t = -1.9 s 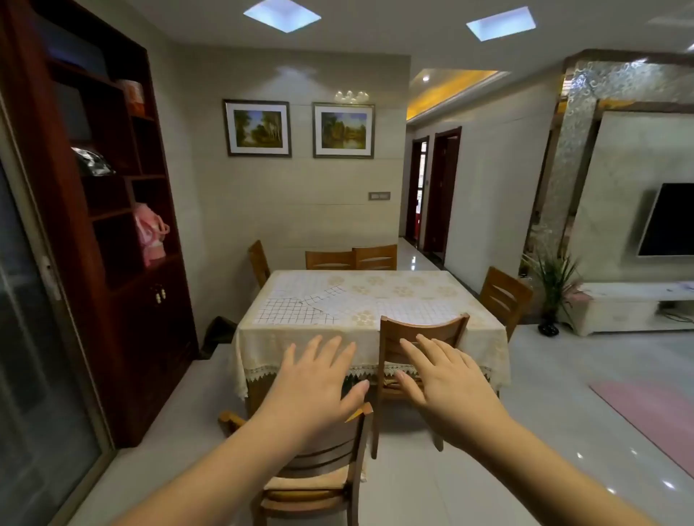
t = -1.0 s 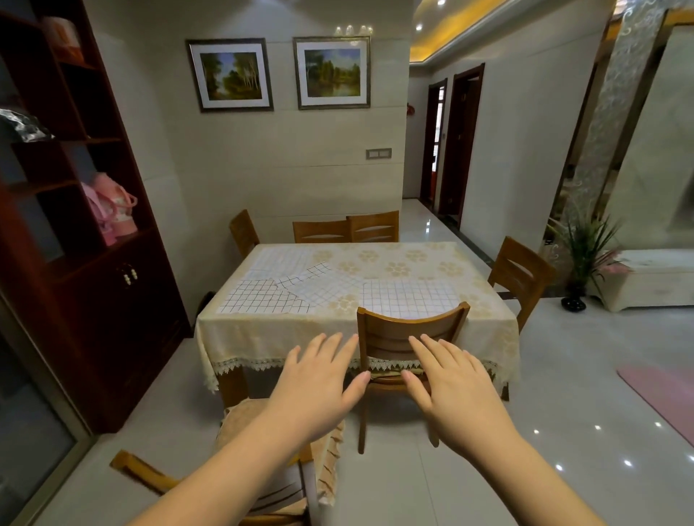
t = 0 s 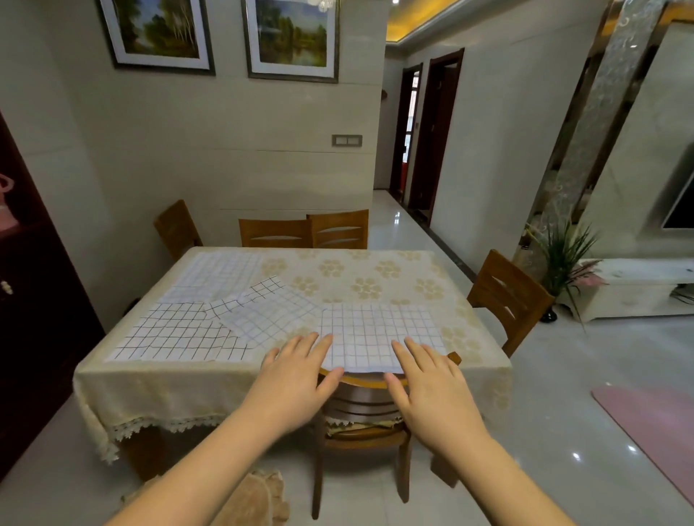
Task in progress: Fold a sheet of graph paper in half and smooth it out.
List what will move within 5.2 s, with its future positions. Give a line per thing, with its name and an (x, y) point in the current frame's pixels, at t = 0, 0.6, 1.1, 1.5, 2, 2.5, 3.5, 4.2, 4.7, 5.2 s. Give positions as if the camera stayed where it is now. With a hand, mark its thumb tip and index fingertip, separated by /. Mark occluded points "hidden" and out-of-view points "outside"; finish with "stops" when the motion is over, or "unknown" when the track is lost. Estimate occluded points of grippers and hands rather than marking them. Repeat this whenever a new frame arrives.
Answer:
white grid-patterned sheet: (380, 334) (380, 334) (380, 334) (380, 334) (380, 334) (386, 333) (406, 317) (410, 329) (410, 343) (416, 339)
left hand: (345, 365)/(333, 328) (364, 329)/(353, 312) (351, 314)/(344, 302) (350, 323)/(342, 313) (340, 334)/(330, 329) (343, 339)/(327, 337) (396, 305)/(390, 297) (388, 317)/(386, 316) (383, 333)/(376, 337) (388, 326)/(387, 330)
right hand: (390, 374)/(392, 334) (398, 319)/(396, 303) (369, 309)/(372, 301) (375, 311)/(372, 308) (376, 326)/(373, 327) (378, 339)/(374, 334) (386, 286)/(387, 300) (424, 314)/(428, 315) (439, 332)/(437, 331) (444, 328)/(443, 329)

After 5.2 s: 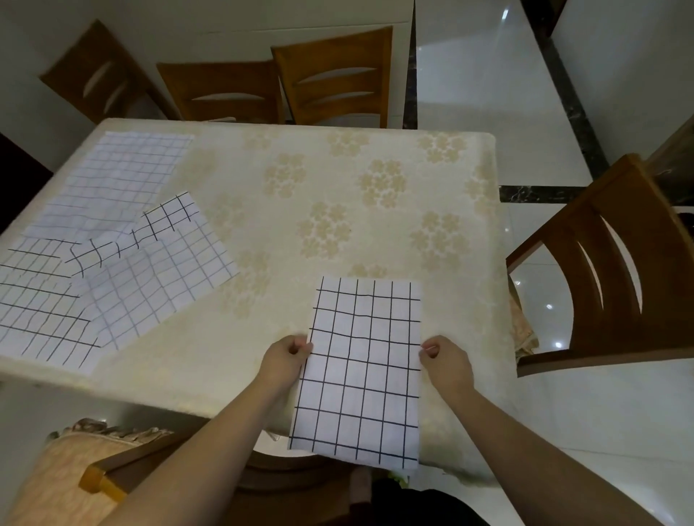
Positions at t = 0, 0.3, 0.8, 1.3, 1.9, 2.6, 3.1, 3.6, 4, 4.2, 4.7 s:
white grid-patterned sheet: (362, 364) (362, 364) (358, 369) (355, 361) (359, 354) stops
left hand: (309, 343)/(308, 347) (314, 336)/(310, 323) (296, 343)/(299, 330) (300, 348)/(315, 337) (301, 385)/(288, 353) (302, 385)/(283, 355) (303, 383)/(285, 354) (303, 385)/(284, 355) (294, 368)/(291, 353) (293, 347)/(293, 353) (307, 334)/(305, 339)
right hand: (424, 352)/(424, 350) (422, 344)/(421, 344) (404, 354)/(412, 335) (374, 369)/(374, 338) (333, 364)/(322, 345) (341, 326)/(336, 298) (346, 327)/(351, 303) (380, 364)/(388, 334) (401, 362)/(420, 348) (413, 370)/(418, 366) (403, 365)/(405, 372)

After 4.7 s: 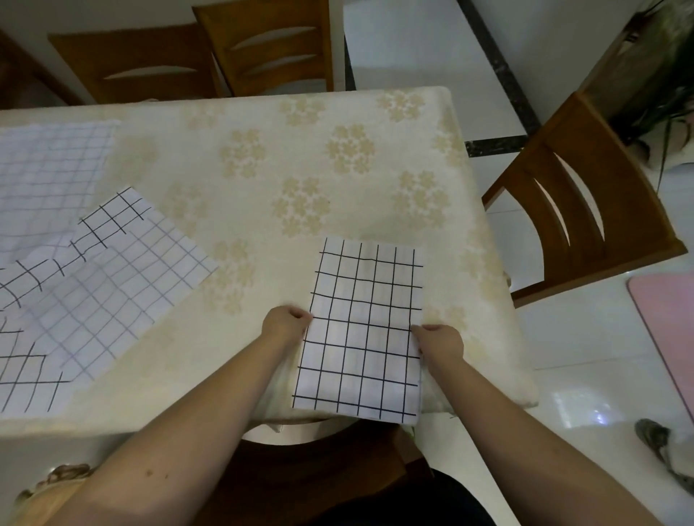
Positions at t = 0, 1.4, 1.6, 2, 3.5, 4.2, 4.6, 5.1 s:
white grid-patterned sheet: (363, 324) (326, 306) (315, 275) (319, 277) (337, 326) stops
left hand: (310, 316)/(310, 321) (258, 277)/(260, 272) (242, 256)/(244, 251) (249, 303)/(254, 297) (293, 341)/(285, 313) stops
right hand: (414, 325)/(415, 331) (395, 276)/(393, 271) (387, 252)/(382, 247) (391, 280)/(386, 275) (298, 331)/(301, 308) (314, 325)/(317, 295) (346, 334)/(361, 299) (368, 328)/(384, 293)

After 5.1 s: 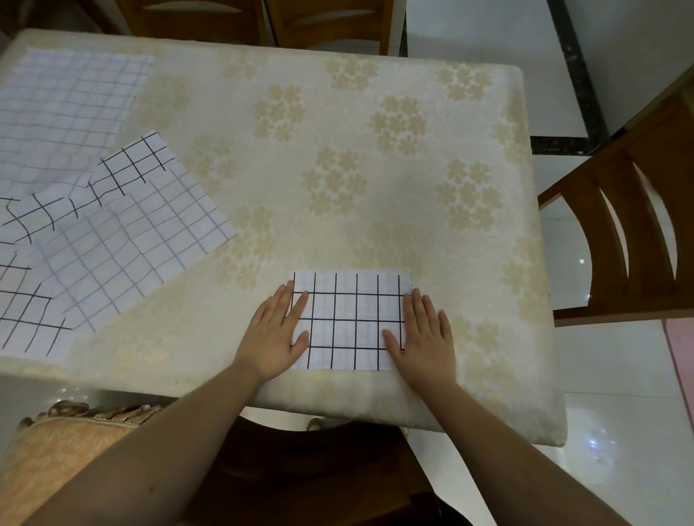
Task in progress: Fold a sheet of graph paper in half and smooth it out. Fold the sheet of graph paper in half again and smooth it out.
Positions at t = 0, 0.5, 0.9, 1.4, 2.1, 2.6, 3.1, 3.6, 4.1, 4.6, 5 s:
white grid-patterned sheet: (349, 320) (347, 318) (347, 320) (349, 321) (353, 325) (353, 327) (353, 324) (353, 326) (357, 325) (358, 317) (349, 243)
left hand: (305, 328)/(302, 294) (295, 302)/(293, 275) (287, 304)/(279, 278) (285, 346)/(274, 352) (279, 345)/(274, 346) (279, 296)/(281, 286) (287, 323)/(286, 335) (303, 332)/(305, 342) (307, 333)/(299, 328) (306, 320)/(306, 316) (296, 279)/(298, 277)
right hand: (388, 329)/(412, 294) (389, 329)/(412, 295) (393, 324)/(408, 293) (366, 279)/(361, 265) (356, 276)/(366, 275) (384, 301)/(390, 292) (390, 296)/(403, 314) (386, 302)/(394, 308) (393, 306)/(398, 306) (399, 288)/(401, 292) (404, 262)/(405, 261)

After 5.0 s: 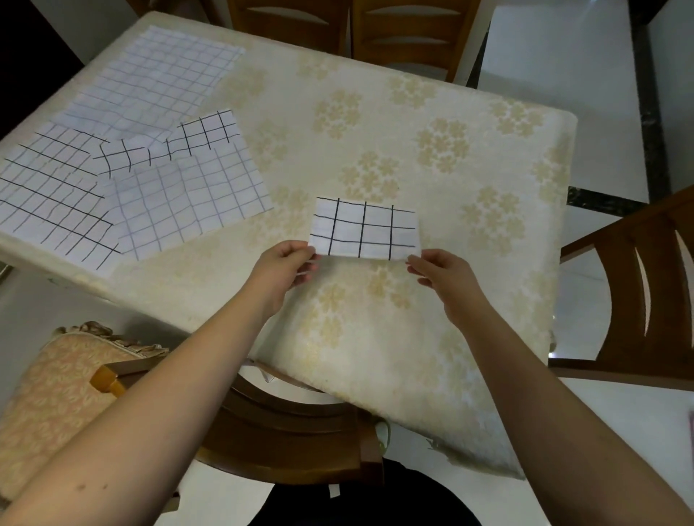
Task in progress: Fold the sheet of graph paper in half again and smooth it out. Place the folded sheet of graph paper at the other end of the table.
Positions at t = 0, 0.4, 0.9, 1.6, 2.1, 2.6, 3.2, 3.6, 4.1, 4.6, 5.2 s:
white grid-patterned sheet: (364, 230) (361, 291) (358, 295) (359, 297) (362, 297) (363, 297) (363, 298) (363, 299) (365, 298) (374, 355) (323, 449)
left hand: (311, 250)/(313, 250) (318, 311)/(313, 308) (313, 309)/(314, 311) (323, 307)/(320, 281) (325, 308)/(321, 283) (326, 307)/(320, 283) (323, 280)/(322, 263) (321, 282)/(325, 275) (327, 285)/(329, 282) (331, 343)/(335, 338) (269, 425)/(278, 403)
right hand: (410, 258)/(412, 259) (408, 309)/(407, 314) (403, 313)/(409, 314) (361, 296)/(361, 280) (344, 299)/(349, 277) (403, 291)/(419, 267) (383, 283)/(393, 263) (387, 280)/(395, 266) (403, 288)/(402, 281) (417, 342)/(415, 334) (380, 464)/(383, 442)

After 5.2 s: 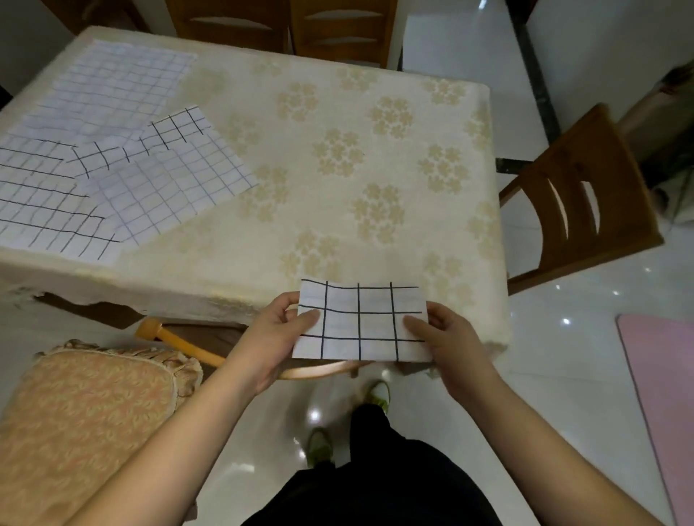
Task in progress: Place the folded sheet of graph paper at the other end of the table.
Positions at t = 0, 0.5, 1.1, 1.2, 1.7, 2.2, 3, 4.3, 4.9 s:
white grid-patterned sheet: (361, 322) (440, 390) (662, 464) outside outside outside outside outside outside
left hand: (317, 312)/(318, 300) (391, 360)/(397, 343) (593, 420)/(594, 404) (630, 420)/(626, 405) outside outside outside outside outside
right hand: (406, 320)/(404, 308) (492, 413)/(495, 388) outside outside outside outside outside outside outside

